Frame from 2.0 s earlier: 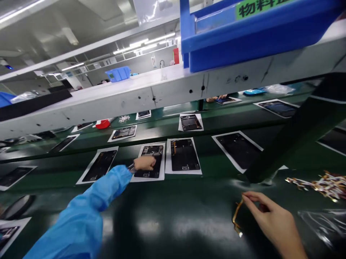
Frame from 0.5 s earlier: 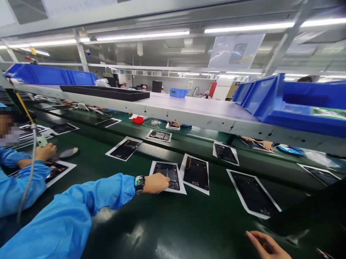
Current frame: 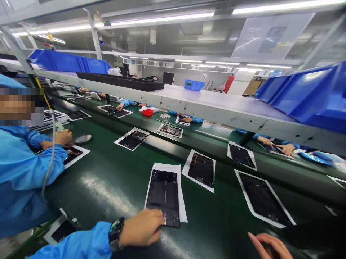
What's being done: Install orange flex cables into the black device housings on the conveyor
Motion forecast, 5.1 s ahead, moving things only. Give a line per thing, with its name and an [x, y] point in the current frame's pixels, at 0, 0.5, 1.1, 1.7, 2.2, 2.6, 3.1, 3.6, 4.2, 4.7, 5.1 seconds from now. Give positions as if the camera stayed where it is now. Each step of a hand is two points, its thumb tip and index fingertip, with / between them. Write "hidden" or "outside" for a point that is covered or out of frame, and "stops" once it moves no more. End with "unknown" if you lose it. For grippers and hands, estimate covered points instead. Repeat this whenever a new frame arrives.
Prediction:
black tablet housing on white sheet: [163, 197] [163, 194] [168, 186] [171, 192] [184, 254] [185, 257] stops
orange flex cable: hidden hidden hidden [257, 252] outside [181, 217] [173, 209] [174, 214] [175, 212] [177, 213] [176, 215]
left hand: [161, 222]/[163, 219] [174, 229]/[172, 221] [173, 216]/[173, 213] [177, 226]/[179, 227] outside [175, 231]/[182, 220] [167, 220]/[172, 216] [170, 231]/[176, 222] [173, 224]/[176, 222] [173, 227]/[177, 227] [171, 230]/[177, 228]

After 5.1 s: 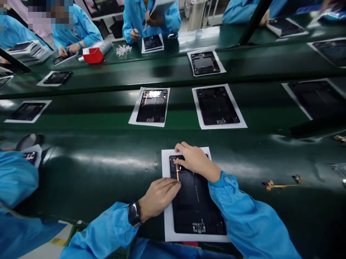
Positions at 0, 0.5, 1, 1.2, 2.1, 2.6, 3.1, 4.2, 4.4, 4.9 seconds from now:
small reddish-brown pressing tool: hidden hidden hidden hidden hidden hidden hidden [202, 190] [197, 195] [177, 191]
left hand: [176, 190]/[182, 185] [178, 192]/[182, 187] [178, 191]/[182, 188] [176, 189]/[182, 186] [176, 192]/[182, 188] [177, 192]/[182, 188] [178, 192]/[182, 188] [174, 198]/[180, 186] [172, 198]/[180, 188] [172, 196]/[179, 177]
right hand: [176, 161]/[178, 153] [176, 161]/[177, 152] [176, 161]/[178, 152] [176, 161]/[178, 152] [177, 161]/[178, 152] [177, 161]/[178, 153] [176, 161]/[178, 152] [196, 191]/[196, 190] [198, 199]/[195, 192] [184, 193]/[180, 193]

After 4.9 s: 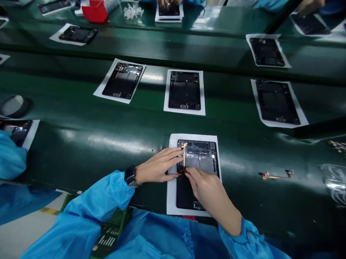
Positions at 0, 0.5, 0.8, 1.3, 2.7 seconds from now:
orange flex cable: [184, 159] [179, 158] [179, 158] [179, 159] [198, 164]
small reddish-brown pressing tool: [184, 171] [184, 172] [181, 172] hidden [251, 190]
left hand: [178, 176]/[188, 159] [178, 178]/[187, 159] [178, 176]/[187, 157] [179, 176]/[187, 157] [181, 187]/[183, 180]
right hand: [191, 174]/[186, 174] [189, 176]/[186, 172] [186, 176]/[182, 173] [183, 174]/[181, 176] [265, 182]/[255, 183]

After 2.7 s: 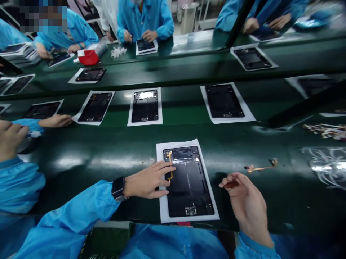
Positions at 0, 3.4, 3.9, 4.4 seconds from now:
black tablet housing on white sheet: [187, 181] [157, 104] [130, 105] [130, 105]
black tablet housing on white sheet: [145, 106] [145, 106] [194, 172] [203, 186]
orange flex cable: [171, 167] [146, 98] [122, 101] [122, 101]
orange flex cable: [261, 168] hidden hidden [216, 178]
left hand: [167, 193]/[169, 186] [148, 121]/[153, 121] [179, 141]/[178, 141] [207, 161]/[207, 159]

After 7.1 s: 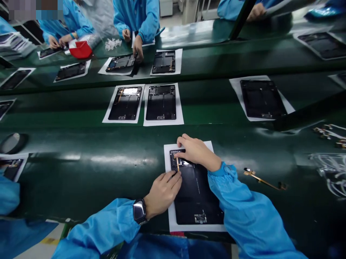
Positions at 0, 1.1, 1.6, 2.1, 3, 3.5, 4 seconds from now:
orange flex cable: [178, 165] [178, 169] [175, 172] [174, 170] [174, 169] [174, 170] [176, 171]
small reddish-brown pressing tool: hidden hidden [186, 185] [177, 183] hidden hidden [214, 196]
left hand: [178, 185]/[182, 179] [174, 190]/[181, 181] [171, 189]/[176, 171] [171, 190]/[175, 172] [173, 193]/[174, 170] [174, 193]/[175, 169] [175, 155]/[175, 147]
right hand: [177, 155]/[180, 147] [191, 162]/[188, 164] [189, 187]/[183, 183] [181, 186]/[177, 183] [178, 188]/[173, 191] [179, 188]/[175, 190] [213, 184]/[209, 186]

